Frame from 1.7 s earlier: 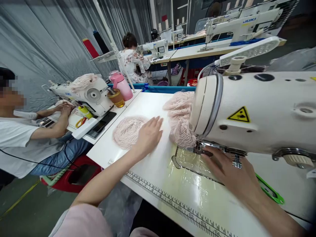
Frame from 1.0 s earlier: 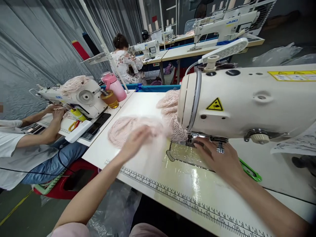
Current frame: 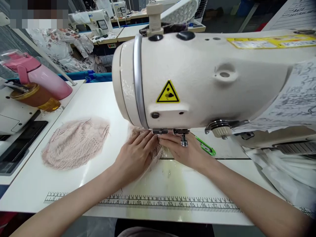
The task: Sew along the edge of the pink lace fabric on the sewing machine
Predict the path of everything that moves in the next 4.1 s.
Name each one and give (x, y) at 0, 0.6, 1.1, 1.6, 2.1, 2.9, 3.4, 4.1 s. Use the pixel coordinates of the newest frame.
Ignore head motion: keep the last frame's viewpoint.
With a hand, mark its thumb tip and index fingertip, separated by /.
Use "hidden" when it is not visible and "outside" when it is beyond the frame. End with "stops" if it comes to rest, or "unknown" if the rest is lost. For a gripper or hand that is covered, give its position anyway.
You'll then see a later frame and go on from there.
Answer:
pink lace piece: (147, 151) (146, 147) (146, 147) (142, 146) (143, 144) (141, 141) (139, 140) (138, 139)
left hand: (151, 150)/(158, 136) (151, 147)/(157, 135) (150, 146)/(157, 135) (141, 184)/(144, 157) (138, 158)/(138, 154) (149, 150)/(158, 140) (144, 149)/(157, 140) (143, 147)/(155, 137)
right hand: (170, 141)/(161, 141) (173, 143)/(156, 140) (169, 141)/(160, 140) (168, 143)/(161, 142) (161, 150)/(157, 154) (163, 147)/(157, 151) (157, 149)/(152, 152) (157, 148)/(152, 150)

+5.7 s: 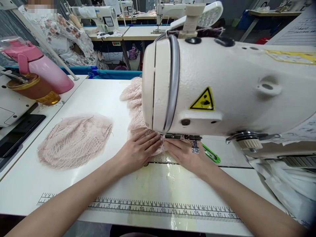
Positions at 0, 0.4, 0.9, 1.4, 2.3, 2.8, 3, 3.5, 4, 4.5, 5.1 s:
pink lace piece: (146, 136) (144, 135) (144, 133) (143, 131) (143, 128) (142, 129) (141, 130) (145, 136) (149, 143) (148, 143) (147, 145)
left hand: (153, 151)/(162, 141) (149, 148)/(160, 142) (149, 148)/(158, 141) (153, 152)/(157, 140) (158, 149)/(158, 138) (154, 148)/(158, 145) (152, 145)/(156, 144) (151, 151)/(151, 145) (155, 158)/(149, 167) (155, 160)/(148, 170) (152, 161)/(163, 142)

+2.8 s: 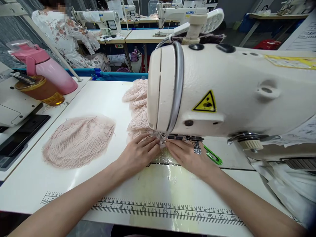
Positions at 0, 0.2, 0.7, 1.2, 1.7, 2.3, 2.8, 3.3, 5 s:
pink lace piece: (144, 130) (143, 131) (147, 137) (151, 144) (150, 144) (149, 146) (149, 144) (148, 144) (144, 135)
left hand: (156, 149)/(160, 146) (154, 145)/(158, 145) (153, 152)/(154, 146) (158, 158)/(151, 167) (158, 161)/(150, 170) (154, 162)/(165, 143) (148, 156)/(162, 141) (148, 155)/(161, 140) (156, 151)/(159, 148)
right hand: (173, 146)/(168, 142) (170, 147)/(165, 145) (165, 153)/(161, 147) (177, 162)/(171, 162) (169, 167)/(167, 168) (166, 166)/(163, 168) (160, 169)/(158, 169) (162, 165)/(160, 166) (169, 152)/(159, 153)

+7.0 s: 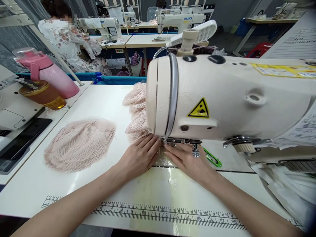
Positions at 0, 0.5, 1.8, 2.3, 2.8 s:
pink lace piece: (141, 130) (142, 132) (141, 132) (142, 128) (144, 125)
right hand: (169, 152)/(164, 145) (168, 155)/(163, 145) (170, 144)/(170, 142) unknown

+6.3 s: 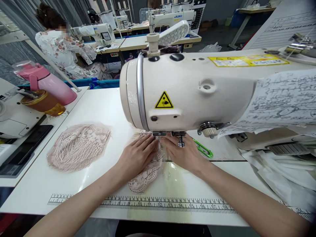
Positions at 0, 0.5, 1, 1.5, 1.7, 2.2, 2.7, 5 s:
pink lace piece: (146, 163) (143, 153) (144, 150) (145, 150) (144, 150) (143, 150) (147, 147) (145, 141)
left hand: (156, 151)/(160, 140) (137, 194)/(143, 187) (150, 166)/(150, 163) (151, 157)/(150, 161) (149, 159)/(155, 155) (152, 163)/(152, 155) (150, 159)/(157, 152) (152, 151)/(156, 139)
right hand: (170, 144)/(161, 144) (167, 158)/(162, 161) (164, 160)/(162, 161) (162, 157)/(159, 160) (163, 156)/(158, 157) (163, 155)/(156, 157) (165, 148)/(160, 149) unknown

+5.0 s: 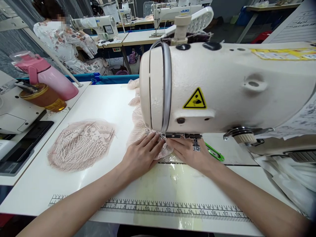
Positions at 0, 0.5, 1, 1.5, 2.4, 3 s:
pink lace piece: (148, 140) (147, 141) (145, 140) (146, 139) (143, 135) (144, 134)
left hand: (160, 152)/(164, 140) (158, 153)/(162, 148) (155, 150)/(162, 141) (156, 152)/(161, 141) (160, 151)/(165, 141) (160, 151)/(163, 147)

